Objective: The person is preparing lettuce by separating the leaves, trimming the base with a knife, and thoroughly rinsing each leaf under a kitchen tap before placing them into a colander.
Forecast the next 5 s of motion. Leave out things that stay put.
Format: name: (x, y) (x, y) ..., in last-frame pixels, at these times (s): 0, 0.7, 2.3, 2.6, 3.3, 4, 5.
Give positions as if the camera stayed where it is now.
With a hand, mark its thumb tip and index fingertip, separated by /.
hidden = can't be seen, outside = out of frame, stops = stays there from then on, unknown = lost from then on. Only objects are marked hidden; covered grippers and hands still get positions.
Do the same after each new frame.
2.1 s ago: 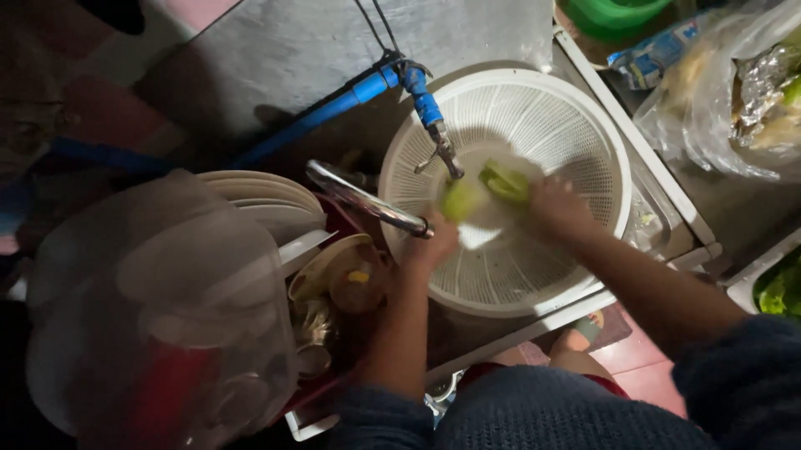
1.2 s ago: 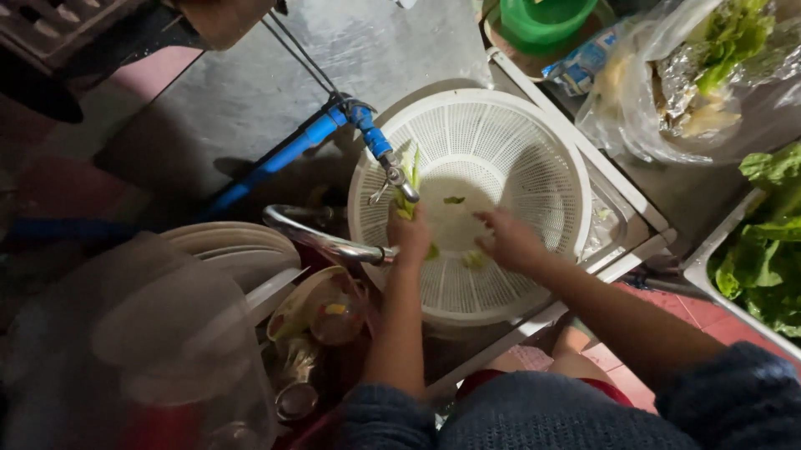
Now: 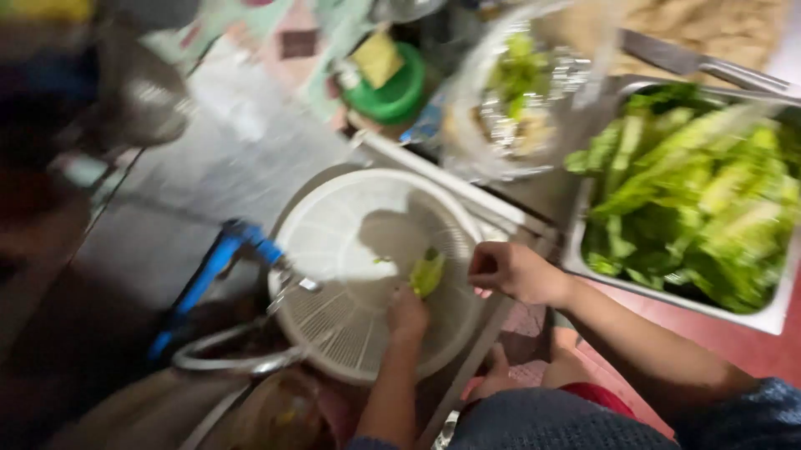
white plastic colander: (376, 273) (376, 273) (376, 273) (376, 273) (383, 277) (390, 258) (616, 87)
small bunch of lettuce leaves: (427, 275) (672, 162) hidden hidden hidden hidden hidden
left hand: (417, 298)/(409, 292) (630, 201)/(613, 183) (383, 254)/(383, 255) (507, 116)/(503, 93) (367, 341)/(346, 335) (339, 372)/(321, 360) (581, 274)/(566, 255)
right hand: (471, 278)/(477, 275) (798, 249)/(795, 237) unknown

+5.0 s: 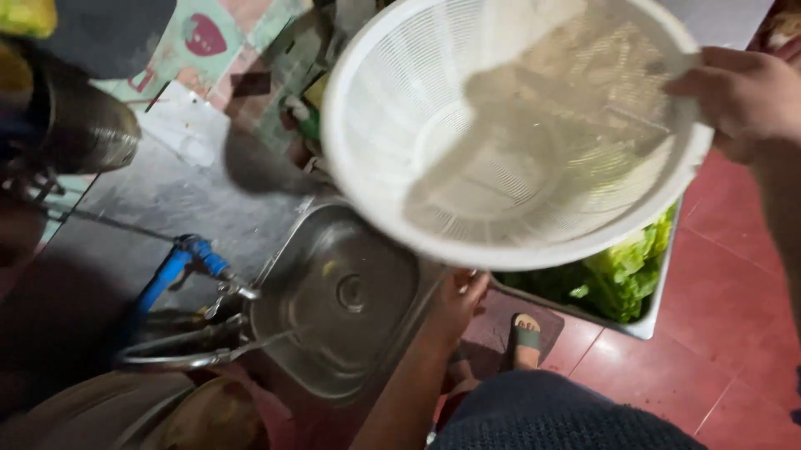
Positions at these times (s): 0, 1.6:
steel tray of lettuce: (607, 269) (465, 249)
left hand: (487, 287)/(480, 270) (374, 312)/(376, 315)
right hand: (665, 102)/(664, 74) (543, 179)/(529, 181)

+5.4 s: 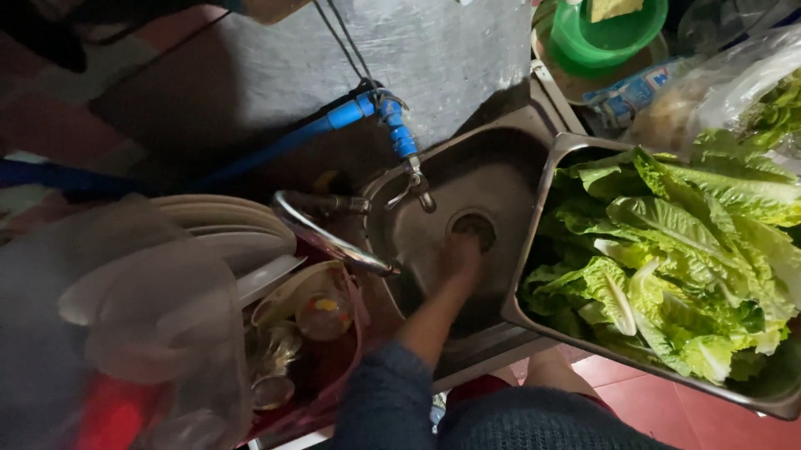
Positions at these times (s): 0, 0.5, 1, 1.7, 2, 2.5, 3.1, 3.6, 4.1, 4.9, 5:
steel tray of lettuce: hidden hidden (586, 243) (516, 238) (506, 234) (481, 244) (477, 249) (489, 240) stops
left hand: (479, 246)/(474, 248) (393, 259)/(386, 248) (387, 256)/(369, 244) (381, 258)/(359, 243) (374, 262)/(340, 239) (382, 274)/(353, 254) (366, 254)/(335, 235) (369, 275)/(344, 254) (391, 191)/(394, 186) (384, 192)/(386, 191) (383, 191)/(384, 192)

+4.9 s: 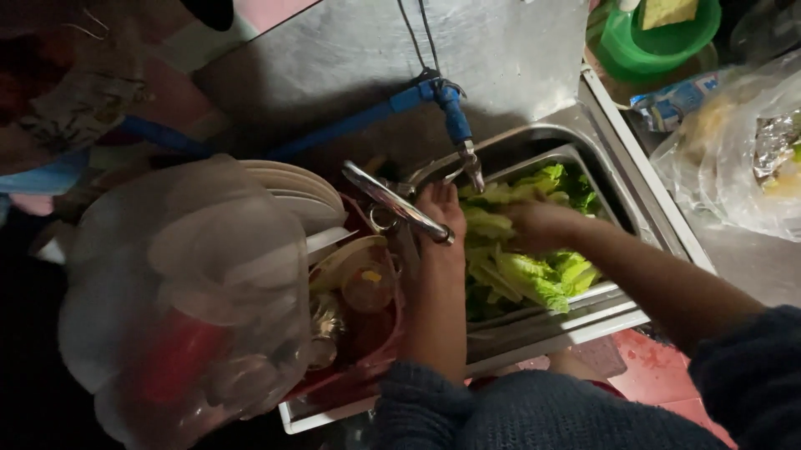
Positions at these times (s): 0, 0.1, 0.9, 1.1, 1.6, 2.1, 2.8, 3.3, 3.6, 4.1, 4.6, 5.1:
left hand: (427, 183)/(429, 182) (426, 181)/(427, 182) (606, 62)/(601, 66) outside outside/(640, 17) (481, 176)/(473, 181) (425, 184)/(422, 205) (425, 211)/(423, 229) (417, 225)/(418, 243) (435, 191)/(441, 209) (441, 179)/(451, 197) (429, 225)/(415, 222)
right hand: (504, 245)/(497, 218) (512, 236)/(499, 205) (674, 222)/(662, 190) (714, 221)/(702, 192) (779, 230)/(755, 198) (695, 267)/(673, 240) (412, 248)/(430, 238) (420, 231)/(419, 209) (423, 224)/(416, 208) (431, 224)/(420, 197) (440, 229)/(432, 209) (460, 247)/(452, 236)

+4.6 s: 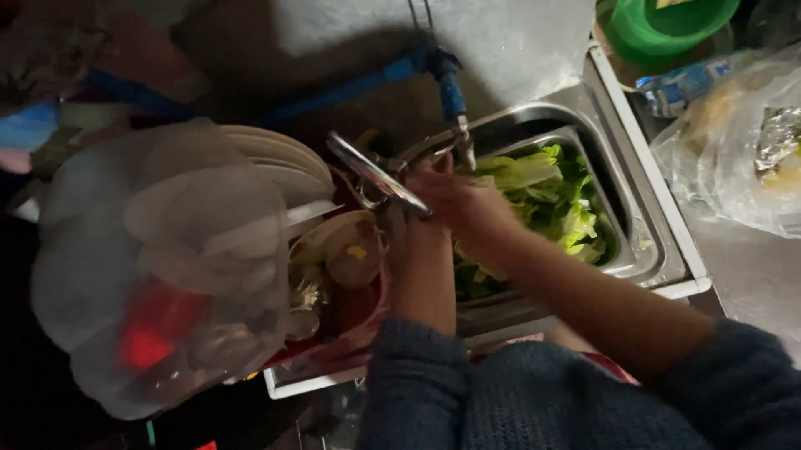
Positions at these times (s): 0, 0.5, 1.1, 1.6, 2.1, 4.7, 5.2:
left hand: (432, 155)/(441, 173) (418, 201)/(403, 197) (451, 192)/(453, 180) (447, 207)/(441, 178) (431, 212)/(437, 223) (445, 193)/(426, 188) (433, 205)/(430, 201)
right hand: (424, 204)/(417, 183) (446, 225)/(439, 213) (470, 225)/(473, 206) (442, 214)/(440, 203) (439, 194)/(440, 194) unknown

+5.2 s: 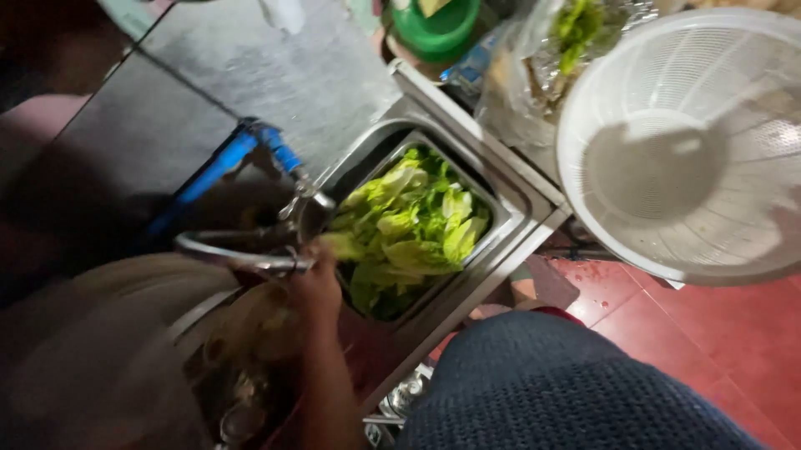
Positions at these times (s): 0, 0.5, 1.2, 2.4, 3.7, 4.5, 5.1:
large green lettuce leaf: (340, 246) (357, 242) (346, 267) (350, 267) (360, 243) (469, 185) (442, 208)
pale green lettuce leaf: hidden hidden hidden hidden (373, 195) (384, 184) (346, 220)
left hand: (322, 246)/(322, 243) (332, 239)/(332, 232) (354, 276)/(328, 264) (356, 287)/(327, 275) (334, 229)/(332, 220) (384, 199)/(383, 187) (337, 206)/(334, 198)

